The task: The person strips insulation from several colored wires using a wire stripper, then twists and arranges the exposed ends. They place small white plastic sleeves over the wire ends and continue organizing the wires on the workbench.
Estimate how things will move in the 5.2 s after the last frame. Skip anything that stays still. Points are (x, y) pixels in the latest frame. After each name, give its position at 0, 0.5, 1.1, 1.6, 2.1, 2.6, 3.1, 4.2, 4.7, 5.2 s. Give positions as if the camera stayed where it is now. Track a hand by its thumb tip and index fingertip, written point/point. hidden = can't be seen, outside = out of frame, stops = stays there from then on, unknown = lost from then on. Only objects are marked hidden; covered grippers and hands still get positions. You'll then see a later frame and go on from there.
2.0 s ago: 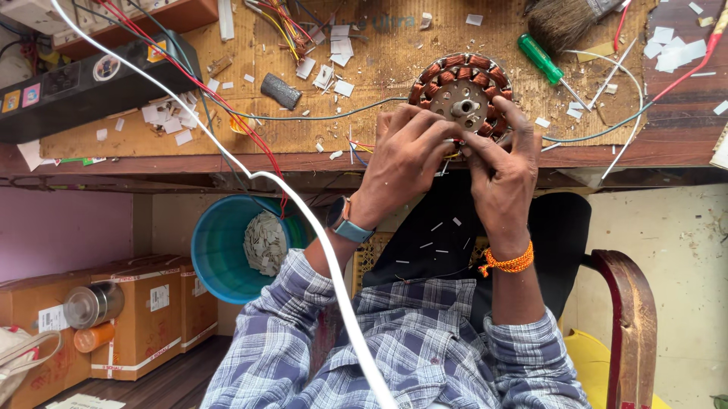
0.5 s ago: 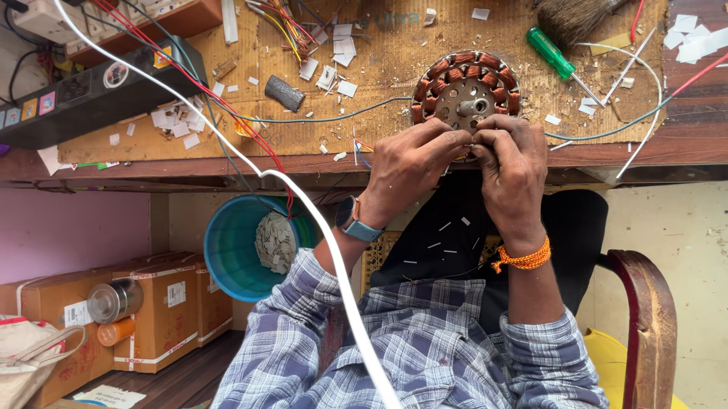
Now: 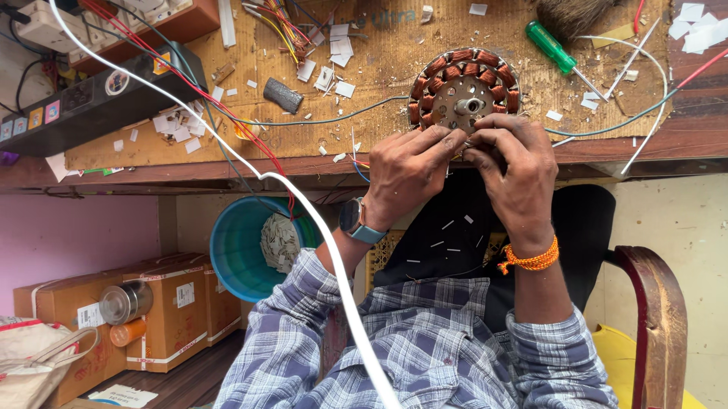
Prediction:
red, yellow and blue sleeved lead wires: (361, 164) (361, 164) (452, 154) (451, 154) (463, 145) (457, 143) (436, 165) (439, 165) (449, 160) (449, 161)
left hand: (446, 152)/(465, 132) (462, 149)/(461, 136) (455, 143)/(450, 134) (456, 145)/(452, 133) (461, 144)/(456, 129) (454, 145)/(455, 129) (429, 170)/(422, 152) (438, 155)/(442, 141) (444, 153)/(450, 134) (451, 152)/(451, 140)
right hand: (466, 152)/(477, 135) (466, 145)/(479, 142) (466, 141)/(472, 129) (457, 144)/(465, 131) (468, 133)/(479, 132) (461, 144)/(465, 133) (460, 145)/(464, 139) (460, 150)/(457, 142) (462, 146)/(469, 136) (461, 151)/(463, 140)

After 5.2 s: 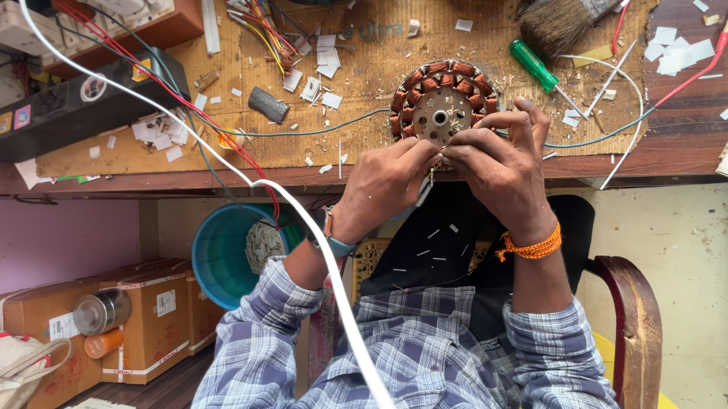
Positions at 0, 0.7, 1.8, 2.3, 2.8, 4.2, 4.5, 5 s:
red, yellow and blue sleeved lead wires: (432, 170) (431, 164) (421, 158) (412, 153) (408, 146) (424, 158) (424, 153) (418, 144)
left hand: (434, 162)/(434, 150) (422, 165)/(422, 152) (405, 174)/(404, 160) (413, 175)/(406, 157) (420, 165)/(420, 147) (425, 157)/(425, 143) (425, 153)/(425, 137) (428, 160)/(429, 147)
right hand: (445, 161)/(446, 151) (467, 146)/(472, 142) (456, 155)/(457, 146) (441, 156)/(444, 146) (435, 156)/(440, 145) (432, 160)/(439, 144) (441, 152)/(441, 134) (440, 158)/(441, 145)

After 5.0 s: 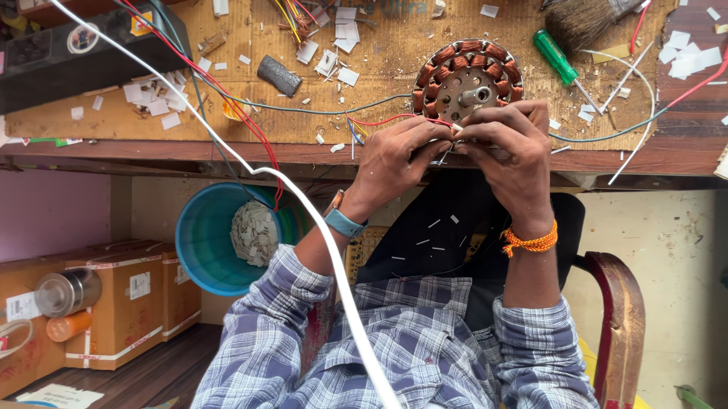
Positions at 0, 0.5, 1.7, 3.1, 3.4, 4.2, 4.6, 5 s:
red, yellow and blue sleeved lead wires: (438, 131) (437, 127) (433, 146) (445, 141) (443, 136) (454, 135) (456, 123) (432, 125)
left hand: (447, 148)/(449, 134) (451, 148)/(456, 133) (427, 161)/(424, 144) (447, 152)/(455, 129) (435, 158)/(449, 142) (441, 151)/(463, 132) (459, 142)/(457, 117) (442, 163)/(448, 142)
right hand: (458, 147)/(462, 133) (456, 139)/(465, 132) (453, 146)/(461, 139) (460, 152)/(468, 135) (463, 152)/(469, 135) (475, 160)/(493, 133) (475, 156)/(491, 128) (458, 158)/(463, 141)

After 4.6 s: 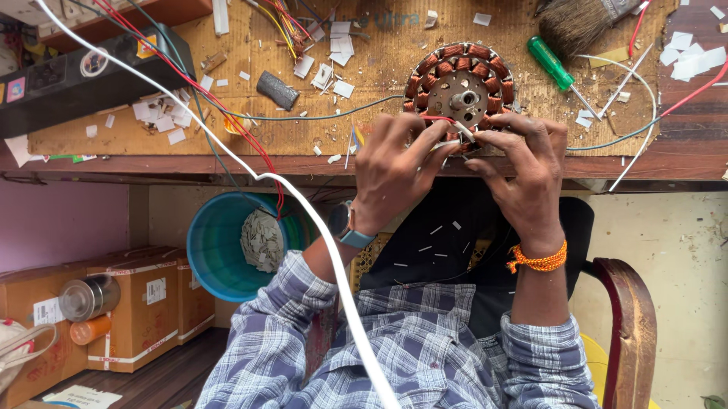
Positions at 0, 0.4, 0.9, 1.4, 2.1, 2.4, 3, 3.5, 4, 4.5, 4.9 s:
red, yellow and blue sleeved lead wires: (446, 131) (423, 133) (414, 138) (405, 139) (406, 141) (404, 139) (402, 136) (402, 136) (401, 135) (396, 140) (406, 136)
left hand: (449, 149)/(445, 125) (434, 170)/(438, 149) (425, 164)/(423, 152) (423, 164)/(421, 155) (427, 167)/(427, 154) (428, 164)/(423, 152) (419, 157)/(416, 148) (420, 157)/(418, 146) (422, 158)/(422, 144) (406, 169)/(400, 155) (416, 166)/(412, 156)
right hand: (468, 162)/(481, 135) (451, 165)/(454, 148) (434, 162)/(440, 153) (429, 164)/(434, 149) (431, 165)/(439, 150) (432, 163)/(441, 148) (438, 160)/(442, 149) (426, 163)/(440, 149) (427, 157)/(435, 148) (429, 161)/(431, 154) (434, 163)/(431, 161)

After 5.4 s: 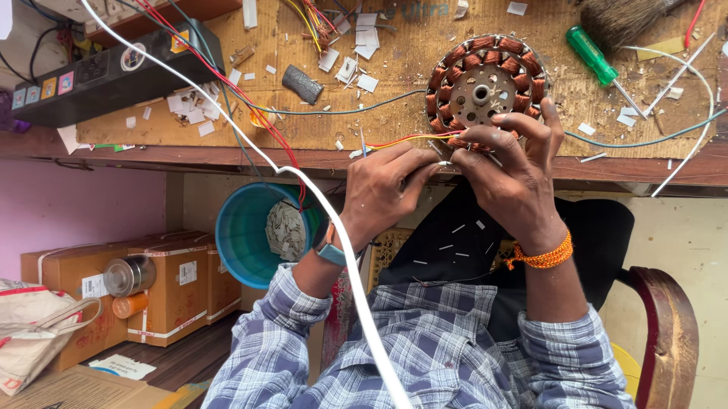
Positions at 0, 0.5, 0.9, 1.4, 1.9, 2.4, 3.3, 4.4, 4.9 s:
copper-wound motor stator: (486, 92) (485, 94) (483, 96) (483, 96) (485, 88) (489, 85) (484, 85) (484, 85) (465, 96)
red, yellow and blue sleeved lead wires: (423, 137) (431, 143) (442, 135) (442, 120) (443, 116) (441, 129) (425, 141) (425, 141) (451, 147)
left hand: (433, 170)/(433, 160) (439, 169)/(449, 154) (452, 160)/(454, 146) (448, 158)/(463, 142) (466, 155)/(467, 134) (459, 154)/(477, 138) (462, 240)/(473, 230) (409, 176)/(415, 167) (437, 148)/(429, 125)
right hand: (457, 167)/(458, 162) (458, 171)/(465, 163) (558, 132)/(559, 137) (557, 141)/(560, 139) (551, 135)/(551, 142) (556, 155)/(559, 157) outside (662, 49)/(657, 20) (717, 60)/(706, 56)

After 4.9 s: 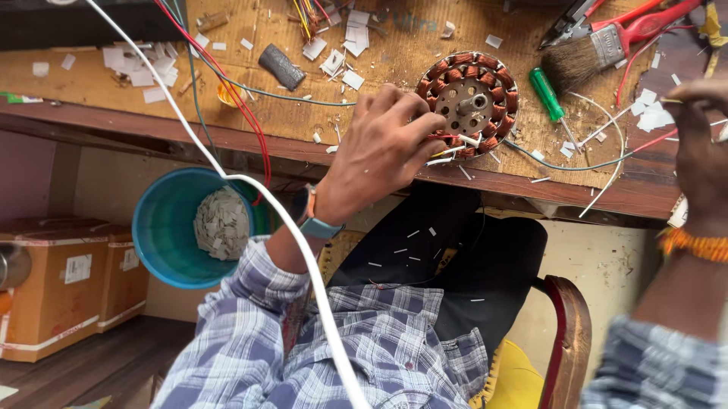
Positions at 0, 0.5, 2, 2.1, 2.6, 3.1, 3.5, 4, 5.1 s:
copper-wound motor stator: (466, 105) (466, 104) (488, 93) (490, 91) (489, 93) (488, 90) (485, 90) (478, 94) (476, 96)
red, yellow and blue sleeved lead wires: (446, 151) (448, 145) (461, 136) (462, 136) (465, 136) (461, 136) (462, 140) (453, 158) (482, 135)
small beige thread spool: (673, 101) (517, 127) (530, 133) (532, 133) (519, 143) (524, 142) (528, 139) (525, 139) (546, 110)
left hand: (442, 148)/(440, 124) (443, 167)/(438, 119) (463, 136)/(475, 121) (467, 132)/(480, 117) (471, 142)/(476, 123) (472, 146)/(472, 124) (474, 129)/(487, 113) (475, 152)/(514, 119) (463, 145)/(500, 130)
right hand: (664, 113)/(657, 108) (476, 118)/(506, 61) (500, 116)/(504, 94) (497, 122)/(511, 92) (482, 139)/(492, 122) (484, 137)/(497, 116) (489, 136)/(501, 114) (495, 135)/(502, 111) (514, 107)/(532, 82)

